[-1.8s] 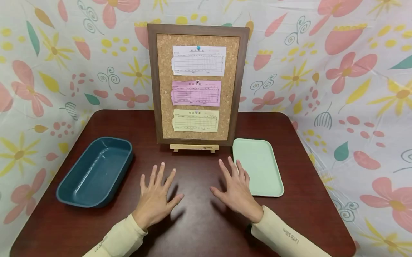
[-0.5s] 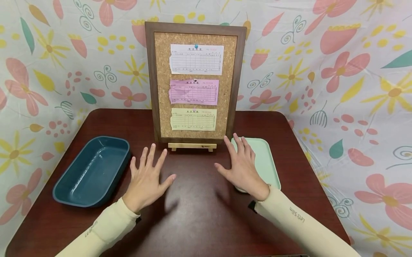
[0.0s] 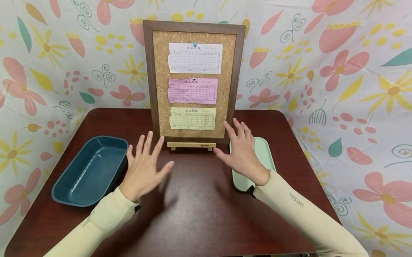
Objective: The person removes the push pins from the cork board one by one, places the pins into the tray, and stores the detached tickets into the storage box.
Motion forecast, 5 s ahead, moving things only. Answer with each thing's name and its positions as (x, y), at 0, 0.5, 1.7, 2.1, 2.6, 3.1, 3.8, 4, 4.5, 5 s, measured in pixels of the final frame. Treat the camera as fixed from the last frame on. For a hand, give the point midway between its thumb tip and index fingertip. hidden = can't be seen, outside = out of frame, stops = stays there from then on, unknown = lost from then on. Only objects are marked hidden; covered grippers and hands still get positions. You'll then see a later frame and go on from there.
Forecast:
left hand: (175, 150) (180, 143) (177, 117) (179, 110) (179, 103) (176, 96) (171, 85) (171, 84) (171, 80) (175, 72)
right hand: (226, 136) (225, 122) (222, 102) (220, 97) (220, 91) (218, 84) (210, 74) (209, 74) (206, 68) (207, 59)

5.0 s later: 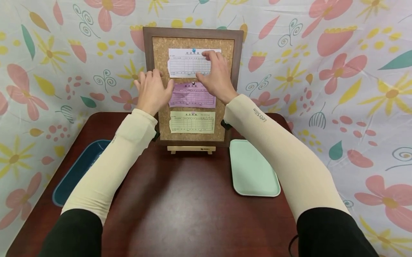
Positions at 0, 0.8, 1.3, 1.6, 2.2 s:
right hand: (206, 63) (201, 57) (199, 52) stops

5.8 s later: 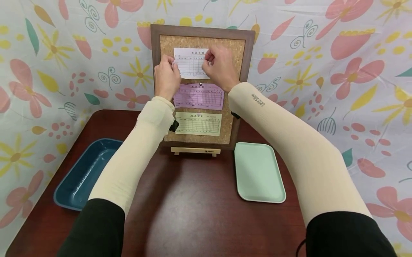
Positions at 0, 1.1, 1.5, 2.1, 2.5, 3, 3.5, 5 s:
white paper ticket: (198, 64) (179, 66) (163, 67) (147, 69) (136, 76) (123, 87) (113, 101) (98, 129)
left hand: (181, 62) (160, 67) (143, 72) (127, 75) (115, 81) (103, 92) (93, 107) (78, 139)
right hand: (214, 61) (235, 74) (238, 79) (244, 85) (249, 87) (253, 96) (257, 105) (269, 122)

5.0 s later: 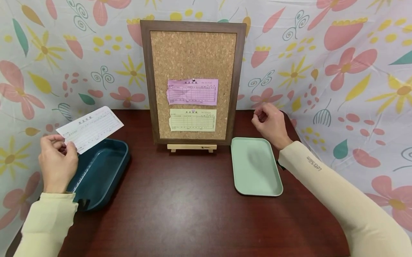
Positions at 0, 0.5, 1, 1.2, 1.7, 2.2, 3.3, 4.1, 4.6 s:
white paper ticket: (91, 129) (90, 143) (89, 164) (90, 164) (91, 168) (94, 171) (105, 173) (108, 173) (110, 181)
left hand: (71, 139) (72, 152) (80, 161) (83, 164) (82, 174) (85, 179) (92, 182) (98, 186) (96, 184)
right hand: (263, 116) (261, 125) (259, 134) (258, 137) (256, 146) (256, 155) (253, 164) stops

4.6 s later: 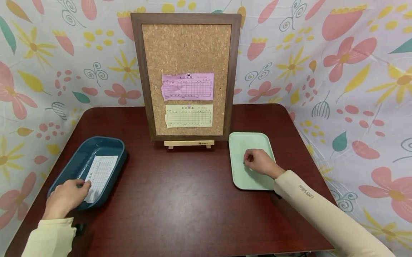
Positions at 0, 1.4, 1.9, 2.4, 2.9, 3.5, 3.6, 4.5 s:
left hand: (92, 184) (109, 163) (115, 158) (121, 152) (130, 147) (142, 137) (144, 135) (156, 118)
right hand: (253, 162) (252, 145) (247, 138) (241, 130) (238, 127) (234, 121) (233, 120) (228, 109)

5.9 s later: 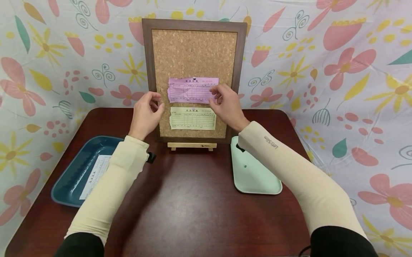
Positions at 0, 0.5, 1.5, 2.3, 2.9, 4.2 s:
left hand: (168, 100) (171, 97) (175, 94) (177, 91) stops
right hand: (217, 95) (212, 92) (206, 87) (199, 81) stops

